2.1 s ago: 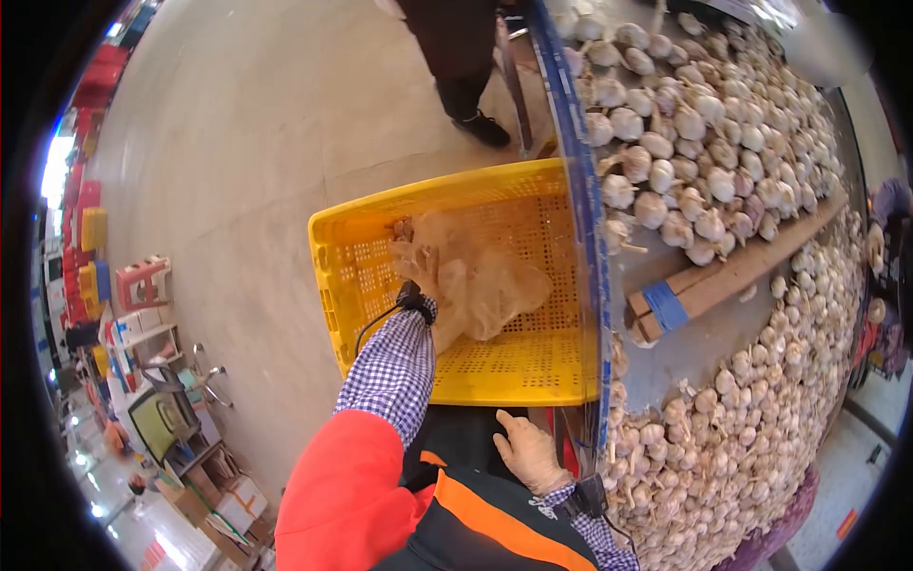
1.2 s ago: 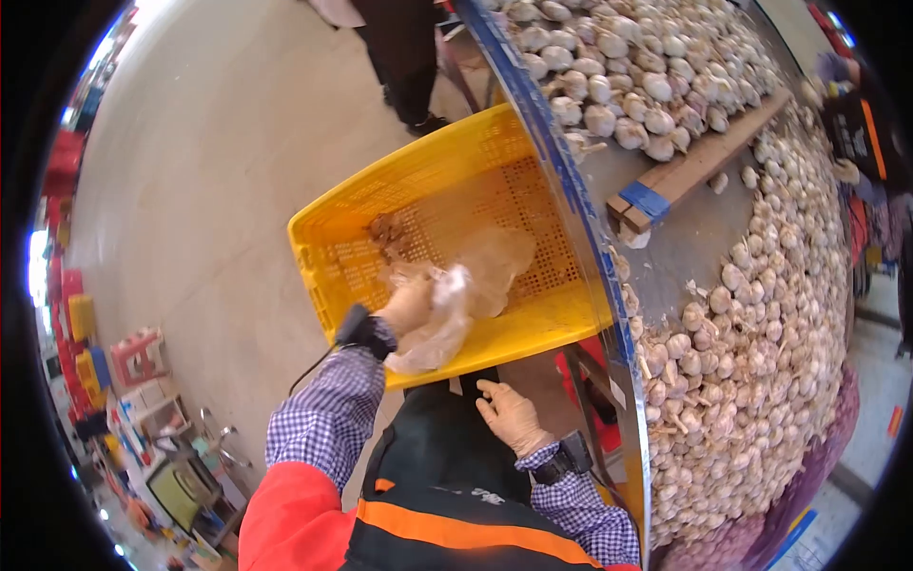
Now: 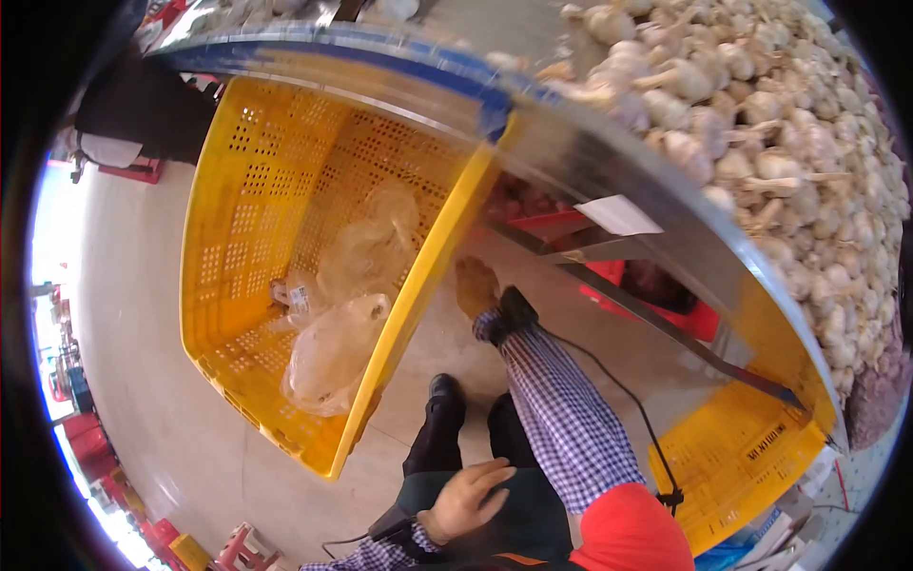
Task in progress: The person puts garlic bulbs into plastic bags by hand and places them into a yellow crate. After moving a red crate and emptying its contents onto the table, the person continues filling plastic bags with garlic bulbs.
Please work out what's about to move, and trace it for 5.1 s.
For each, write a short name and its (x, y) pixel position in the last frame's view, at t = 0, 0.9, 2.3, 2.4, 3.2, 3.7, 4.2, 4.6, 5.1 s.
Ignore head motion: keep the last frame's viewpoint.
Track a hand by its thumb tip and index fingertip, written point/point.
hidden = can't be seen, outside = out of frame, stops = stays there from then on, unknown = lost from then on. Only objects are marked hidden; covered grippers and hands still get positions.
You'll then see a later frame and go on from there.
red plastic crate: (535, 214) (505, 221) (483, 375) (483, 395) (497, 427) (484, 460) outside hidden hidden
pile of bagged garlic: hidden (499, 216) (479, 362) (480, 386) (481, 410) (471, 430) outside hidden hidden
left hand: (495, 487)/(502, 468) (470, 411)/(467, 398) (464, 467)/(467, 466) (464, 504)/(467, 508) (510, 348)/(490, 340) (482, 389)/(475, 382) outside unknown
right hand: (460, 281)/(463, 272) (475, 294)/(479, 287) (528, 463)/(537, 460) (529, 488)/(538, 487) (497, 502)/(491, 501) (484, 524)/(481, 528) outside unknown

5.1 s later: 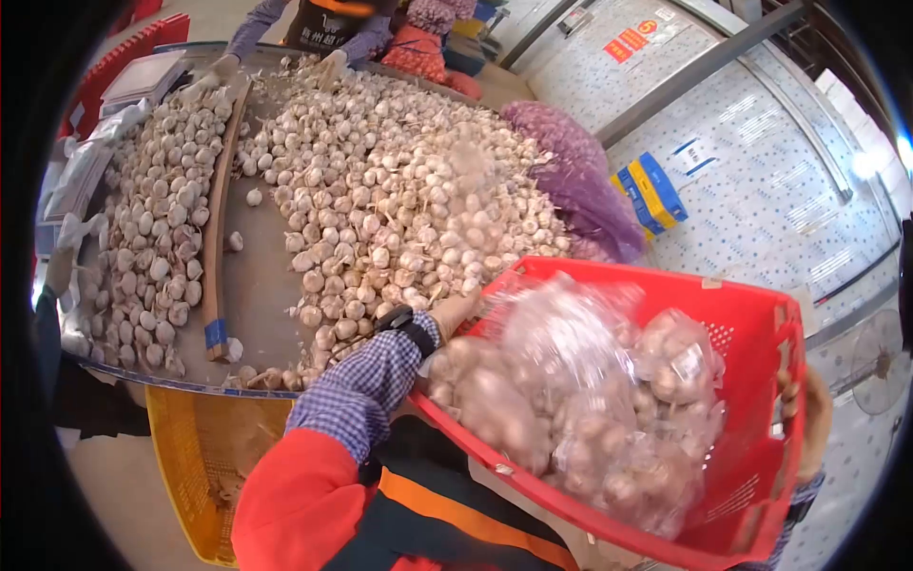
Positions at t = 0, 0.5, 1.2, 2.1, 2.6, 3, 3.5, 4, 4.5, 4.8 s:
red plastic crate: (613, 407) (560, 320) (494, 276) (551, 260) (549, 220) (520, 202) (459, 163) (498, 153) (537, 166) (571, 135)
pile of bagged garlic: (573, 400) (491, 301) (310, 231) (425, 218) stops
left hand: (480, 289)/(483, 306) (398, 342)/(379, 296) (350, 327)/(313, 288) (375, 145)/(370, 158) (339, 138)/(364, 157) (308, 86)/(332, 102) (290, 95)/(315, 108) (323, 62)/(350, 69) outside outside
right hand: (805, 385)/(798, 364) (781, 194)/(775, 176) outside/(589, 1) (809, 332)/(819, 295) (554, 368)/(543, 351) (588, 342)/(573, 333) (603, 283)/(583, 268) (653, 267)/(632, 243) (670, 279)/(660, 251) (689, 268)/(682, 238)

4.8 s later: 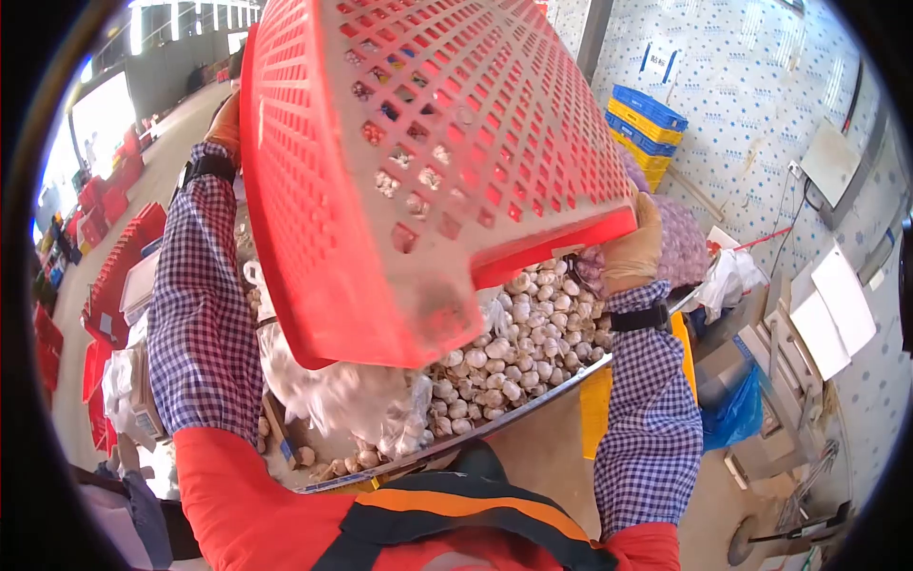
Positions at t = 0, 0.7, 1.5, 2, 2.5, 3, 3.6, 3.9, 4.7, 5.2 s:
red plastic crate: (428, 164) (511, 249) (553, 404) (534, 392) (412, 557) outside outside outside stops
left hand: (250, 81)/(272, 81) (254, 15)/(294, 21) (199, 253)/(307, 209) (373, 224)/(402, 239) outside unknown
right hand: (643, 196)/(618, 170) (646, 289)/(637, 274) (627, 392)/(613, 383) (598, 431)/(580, 424) (498, 547)/(491, 559) (580, 481)/(572, 490) outside (545, 562)/(550, 558) (524, 464)/(526, 465) (481, 452)/(481, 451)

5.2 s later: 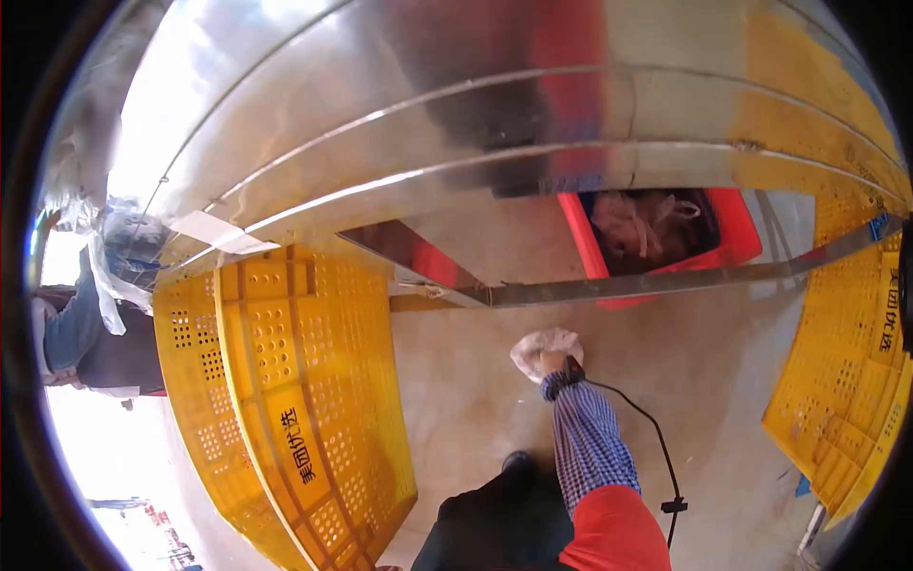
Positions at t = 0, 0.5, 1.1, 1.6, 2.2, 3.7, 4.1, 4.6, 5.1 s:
clear plastic bag of garlic: (546, 351) (543, 509) hidden hidden hidden hidden hidden hidden hidden
right hand: (539, 351)/(544, 346) (531, 523)/(532, 512) unknown

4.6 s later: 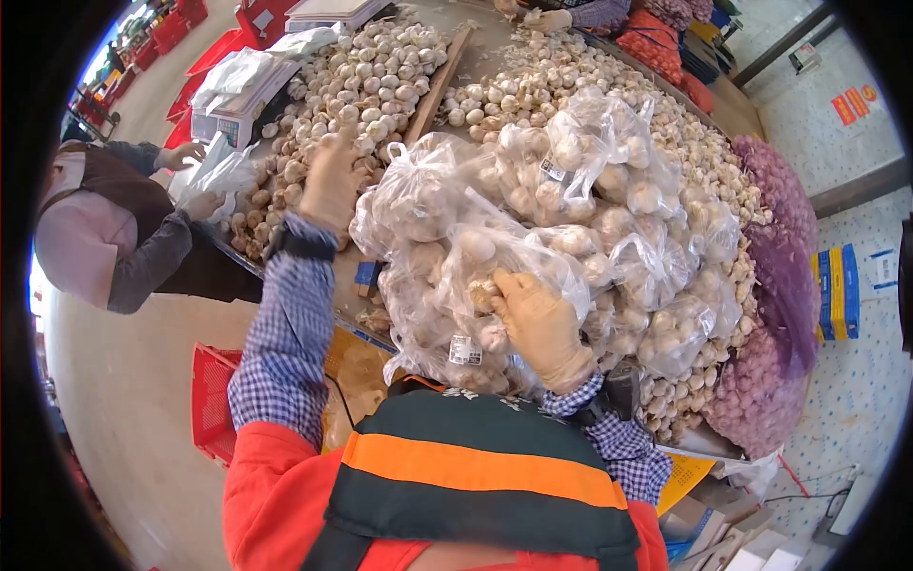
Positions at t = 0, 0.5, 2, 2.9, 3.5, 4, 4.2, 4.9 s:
clear plastic bag of garlic: (506, 283) (496, 286) (529, 294) (508, 304) (496, 290) (495, 284) (490, 282) (505, 292)
white garlic bulb: hidden hidden (522, 318) (490, 266) (366, 210) hidden hidden hidden
small garlic piece: hidden hidden hidden (532, 303) (515, 318) hidden hidden hidden
left hand: (354, 133)/(349, 127) (478, 305)/(479, 284) (515, 300)/(522, 238) (491, 284)/(494, 245) (348, 177)/(375, 172) (472, 313)/(472, 291) (464, 307)/(464, 285) (446, 269)/(461, 241)
right hand: (508, 301)/(504, 279) (502, 322)/(509, 285) (565, 240)/(549, 243) (517, 312)/(528, 274) (500, 312)/(504, 297) (489, 311)/(492, 299) (482, 308)/(485, 298) (511, 320)/(525, 268)

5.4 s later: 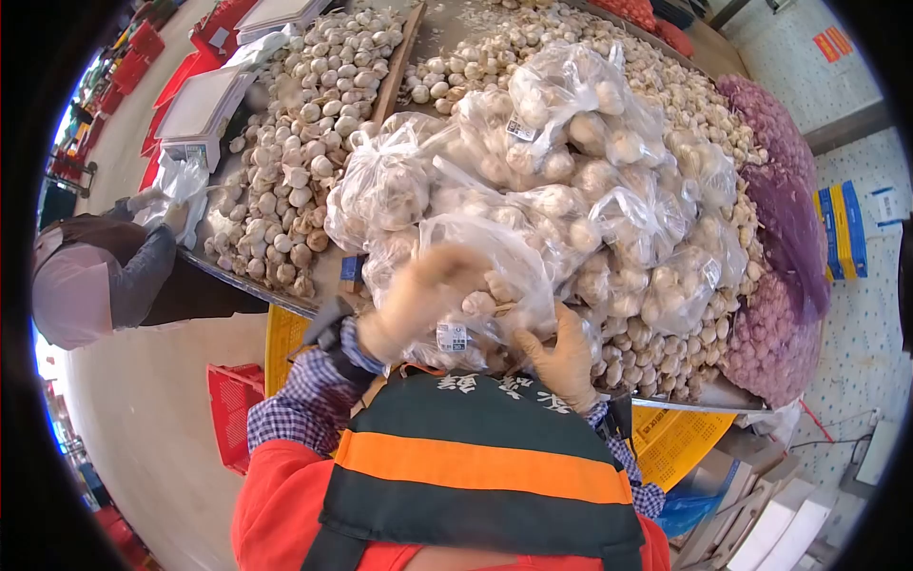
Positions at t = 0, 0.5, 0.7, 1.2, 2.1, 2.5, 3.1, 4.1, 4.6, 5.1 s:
clear plastic bag of garlic: (492, 278) (489, 281) (488, 262) (487, 253) (494, 243) (495, 246) (495, 221) (333, 378) hidden hidden
knotted clear bag of garlic: (382, 186) (382, 186) (382, 186) (382, 186) (382, 186) (382, 186) (382, 186) (361, 189) (377, 195) (504, 237)
handful of garlic bulbs: hidden (492, 289) (467, 286) (457, 280) (452, 280) (465, 289) (410, 281) hidden hidden hidden
left hand: (469, 278)/(472, 250) (495, 307)/(498, 254) (432, 242)/(482, 237) (439, 281)/(461, 248) (407, 245)/(455, 244) (418, 245)/(472, 255) (406, 298)/(413, 247) (322, 348)/(315, 321) (402, 245)/(361, 179) (482, 264)/(464, 220)
right hand: (524, 329)/(549, 302) (524, 287)/(519, 261) (526, 255)/(514, 226) (537, 235)/(523, 215) (550, 241)/(542, 222) (546, 237)/(534, 226) (584, 192)/(577, 171) (366, 212)/(373, 181) (405, 188)/(405, 186) (570, 210)/(578, 199)

